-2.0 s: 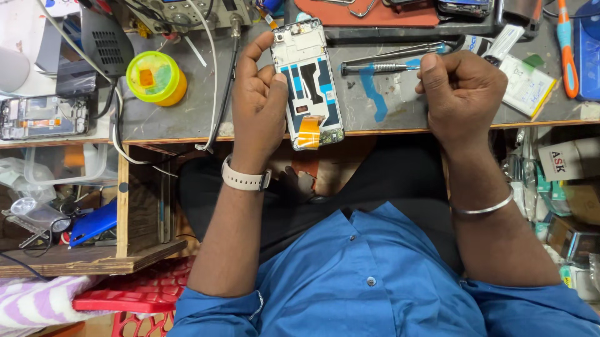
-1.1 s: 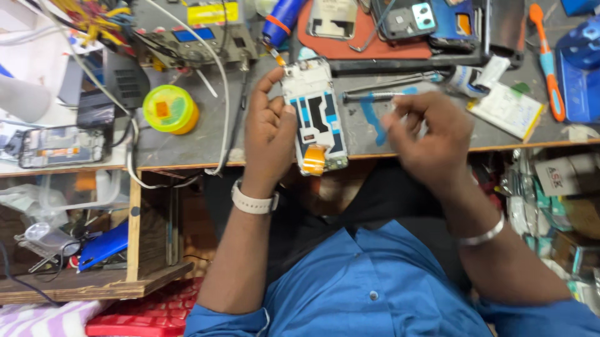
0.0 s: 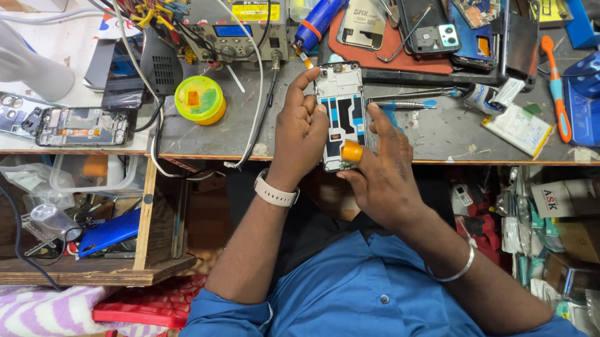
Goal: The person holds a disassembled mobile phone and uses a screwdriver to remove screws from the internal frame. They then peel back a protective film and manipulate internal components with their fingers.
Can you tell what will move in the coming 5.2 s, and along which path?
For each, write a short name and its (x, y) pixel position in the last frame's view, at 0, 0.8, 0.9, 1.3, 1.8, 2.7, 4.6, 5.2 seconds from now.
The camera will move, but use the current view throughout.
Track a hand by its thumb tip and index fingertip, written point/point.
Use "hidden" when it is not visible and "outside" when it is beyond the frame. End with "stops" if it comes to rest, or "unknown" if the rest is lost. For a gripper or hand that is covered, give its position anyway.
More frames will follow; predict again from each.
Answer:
disassembled phone frame: (341, 116) (341, 115) (341, 115) (340, 114) (341, 116) (342, 117) (340, 95) (337, 103)
orange flex cable: (352, 152) (348, 134) (347, 131) (346, 129) (345, 135) (345, 131) hidden (341, 132)
left hand: (322, 109)/(315, 70) (320, 110)/(314, 69) (320, 110)/(314, 69) (320, 109)/(314, 69) (320, 109)/(314, 69) (322, 107)/(318, 71) (346, 93)/(343, 80) (316, 96)/(310, 55)
right hand: (340, 177)/(349, 150) (338, 176)/(346, 145) (338, 175)/(345, 144) (341, 176)/(345, 131) (339, 178)/(339, 112) (352, 114)/(353, 101) (348, 98)/(351, 87) (352, 114)/(356, 107)

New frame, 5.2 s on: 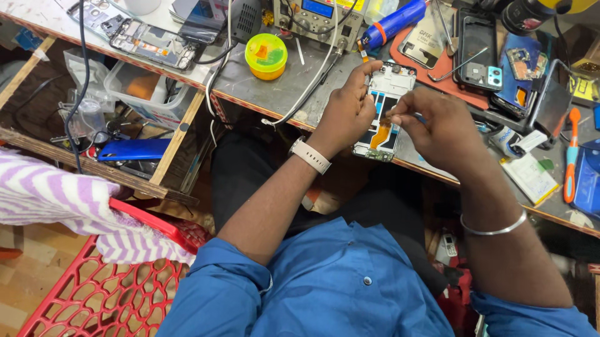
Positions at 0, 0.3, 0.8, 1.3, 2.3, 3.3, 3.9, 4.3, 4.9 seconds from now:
right hand: (397, 121)/(402, 116) (392, 134)/(395, 108) (389, 134)/(390, 125) (400, 141)/(377, 134) (393, 149)/(377, 138) (384, 151)/(373, 140) (386, 146)/(371, 139) (377, 145)/(374, 134) (369, 144)/(424, 81)

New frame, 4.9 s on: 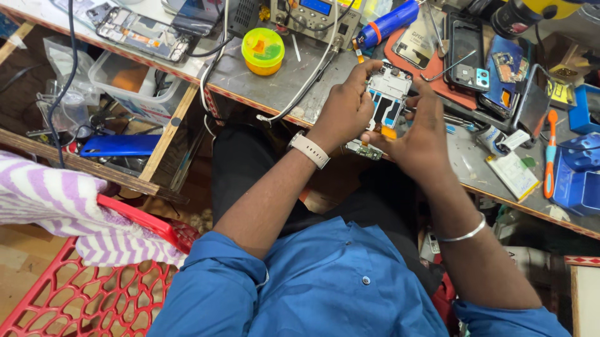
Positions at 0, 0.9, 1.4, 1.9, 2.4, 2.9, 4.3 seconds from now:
orange flex cable: (387, 134) (378, 123) (380, 136) (373, 146) (383, 135) (383, 133) (379, 127)
right hand: (365, 142)/(419, 81) (367, 137)/(395, 107) (371, 145)/(375, 137) (372, 148)/(373, 138) (366, 148)/(375, 137) (367, 147)/(376, 133) (369, 144)/(394, 111)

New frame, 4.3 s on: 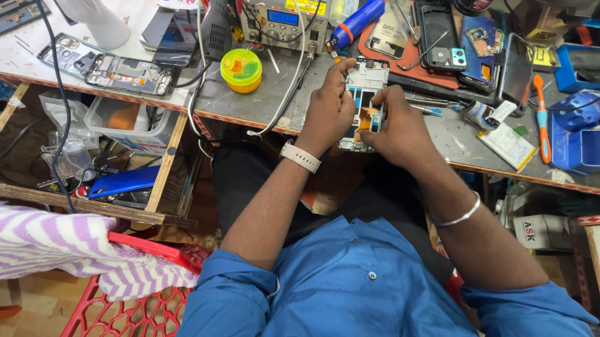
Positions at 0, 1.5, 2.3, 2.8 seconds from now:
left hand: (345, 96)/(349, 59) (343, 99)/(344, 65) (339, 99)/(339, 66) (338, 99)/(337, 69)
right hand: (361, 138)/(380, 102) (364, 95)/(376, 102) (460, 88)/(440, 90) (577, 125)/(553, 128)

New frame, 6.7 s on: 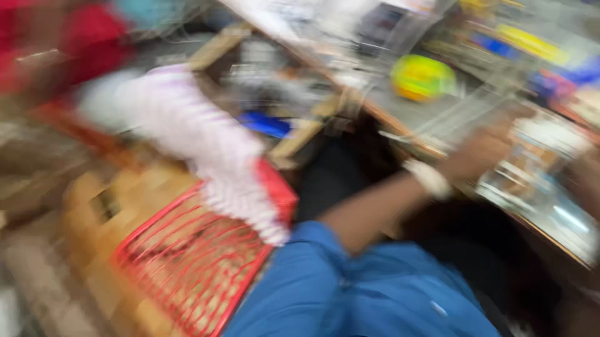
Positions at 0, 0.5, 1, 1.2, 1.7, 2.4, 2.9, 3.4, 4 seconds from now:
disassembled phone frame: (530, 161) (527, 170) (526, 173) (527, 172) (525, 174) (522, 175) stops
phone motherboard: hidden (594, 159) (594, 161) (592, 161) outside outside (573, 144) (569, 148) (568, 146)
left hand: (532, 150)/(546, 126) (518, 150)/(541, 118) (515, 152)/(541, 124) (517, 153)/(544, 122) (514, 153)/(542, 125) (512, 155)/(539, 118) stops
right hand: (562, 115)/(559, 129) (591, 159)/(576, 166) (586, 156)/(576, 159) (586, 157)/(574, 162) outside/(598, 163) outside (584, 148)/(582, 138) (586, 152)/(584, 140) (566, 169)/(593, 144)

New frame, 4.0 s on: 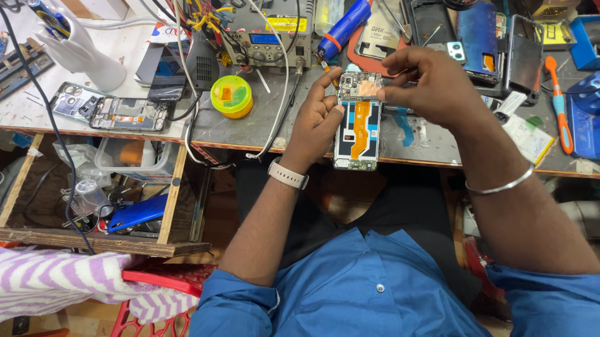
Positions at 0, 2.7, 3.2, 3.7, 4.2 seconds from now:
silver precision screwdriver: (401, 110) (439, 65) (443, 81) (443, 91) (408, 104)
left hand: (341, 110)/(339, 68) (350, 96)/(343, 61) (342, 101)/(336, 70) stops
right hand: (381, 98)/(385, 68) (435, 70)/(449, 61) (429, 86)/(440, 81) (429, 93)/(431, 86) (402, 106)/(401, 100)

